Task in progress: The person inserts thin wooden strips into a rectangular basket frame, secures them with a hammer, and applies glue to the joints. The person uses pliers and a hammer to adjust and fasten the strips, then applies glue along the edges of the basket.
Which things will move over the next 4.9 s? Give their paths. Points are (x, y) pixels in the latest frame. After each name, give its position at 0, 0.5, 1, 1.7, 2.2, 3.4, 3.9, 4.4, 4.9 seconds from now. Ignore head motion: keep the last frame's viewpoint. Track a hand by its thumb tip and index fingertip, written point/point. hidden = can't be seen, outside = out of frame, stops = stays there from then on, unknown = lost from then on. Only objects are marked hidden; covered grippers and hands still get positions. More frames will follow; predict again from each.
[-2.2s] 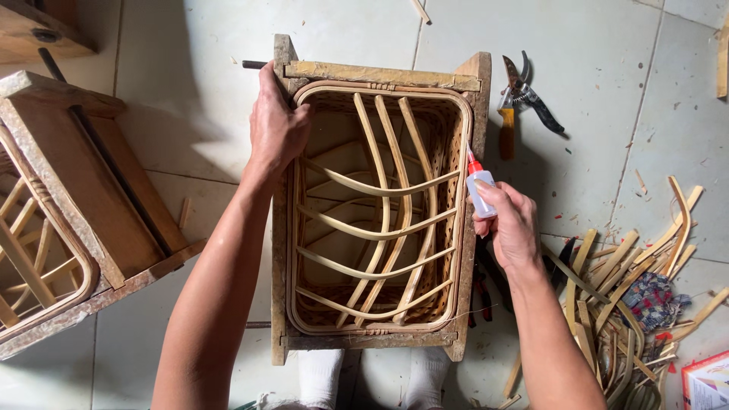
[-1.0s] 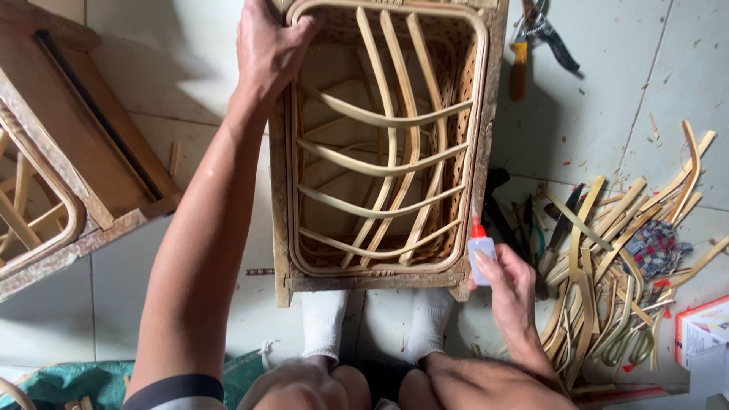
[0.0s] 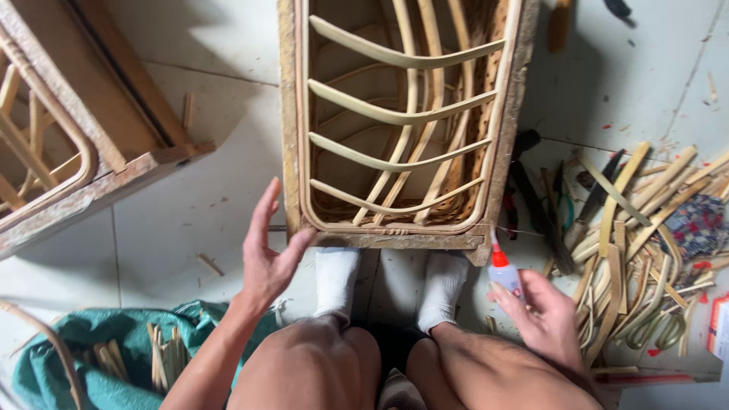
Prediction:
small glue bottle with red nozzle: (505, 277) (500, 259) (478, 263) (447, 265) (418, 266) (422, 256) (419, 235) (286, 173) (289, 161)
woven basket in wooden mold frame: (401, 102) (401, 116) (400, 119) (409, 114) (411, 108) (416, 97) (412, 88) (392, 73) (392, 63)
left hand: (314, 231)/(274, 181) (334, 253)/(278, 193) (328, 240)/(287, 189) (312, 237)/(282, 192) (307, 237)/(282, 195) (304, 235)/(284, 195) (302, 234)/(281, 195) (303, 230)/(277, 195) (303, 231)/(274, 196)
right hand: (497, 288)/(499, 276) (503, 272)/(510, 240) (484, 276)/(486, 245) (451, 276)/(449, 246) (421, 280)/(417, 245) (432, 273)/(425, 233) (429, 256)/(412, 210) (308, 161)/(269, 150) (306, 149)/(273, 135)

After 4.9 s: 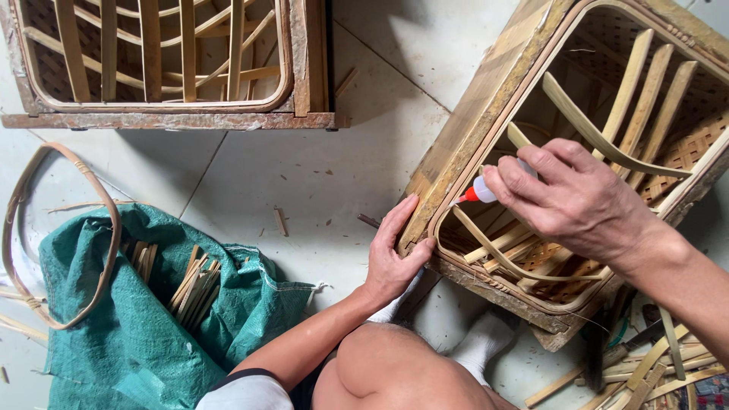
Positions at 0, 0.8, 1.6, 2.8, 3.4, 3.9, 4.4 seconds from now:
small glue bottle with red nozzle: (487, 188) (520, 125) (579, 54) outside (654, 48) (672, 66) (700, 81)
woven basket in wooden mold frame: (581, 148) (578, 159) (574, 164) (563, 161) (553, 164) (550, 165) (546, 166)
left hand: (428, 243)/(414, 199) (427, 229)/(415, 193) (427, 228)/(415, 190) (417, 230)/(408, 192) (417, 228)/(406, 190) (415, 227)/(402, 189) (413, 225)/(399, 186)
right hand: (509, 186)/(493, 162) (546, 117)/(532, 97) (602, 39)/(590, 27) outside (638, 66)/(665, 40) (658, 79)/(691, 60) (688, 99)/(718, 78)

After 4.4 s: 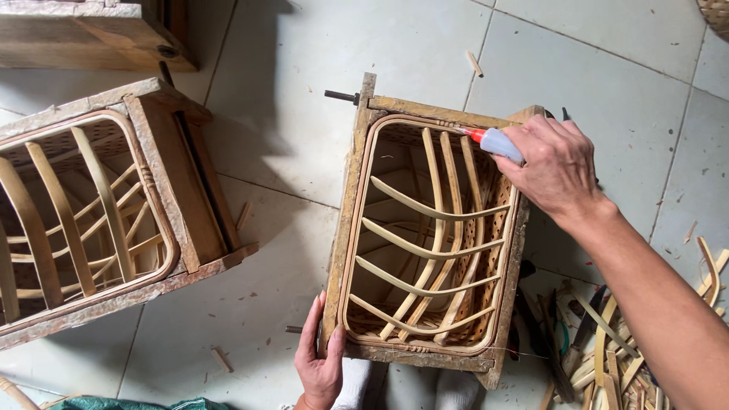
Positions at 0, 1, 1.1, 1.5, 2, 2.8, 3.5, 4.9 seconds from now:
small glue bottle with red nozzle: (498, 143) (558, 158) (556, 159) (551, 221) (532, 216) (518, 295) (512, 339) (516, 374)
left hand: (339, 329)/(316, 299) (337, 327)/(314, 296) (337, 327)/(313, 296) (338, 326)/(314, 295) (338, 328)/(313, 296) (340, 330)/(316, 297) (343, 336)/(317, 303) (361, 319)/(333, 288)
right hand: (497, 157)/(508, 139) (556, 171)/(572, 152) (555, 170)/(569, 152) (556, 214)/(536, 222) (542, 213)/(521, 224) (525, 296)/(508, 298) (517, 342)/(502, 344) (525, 376)/(505, 379)

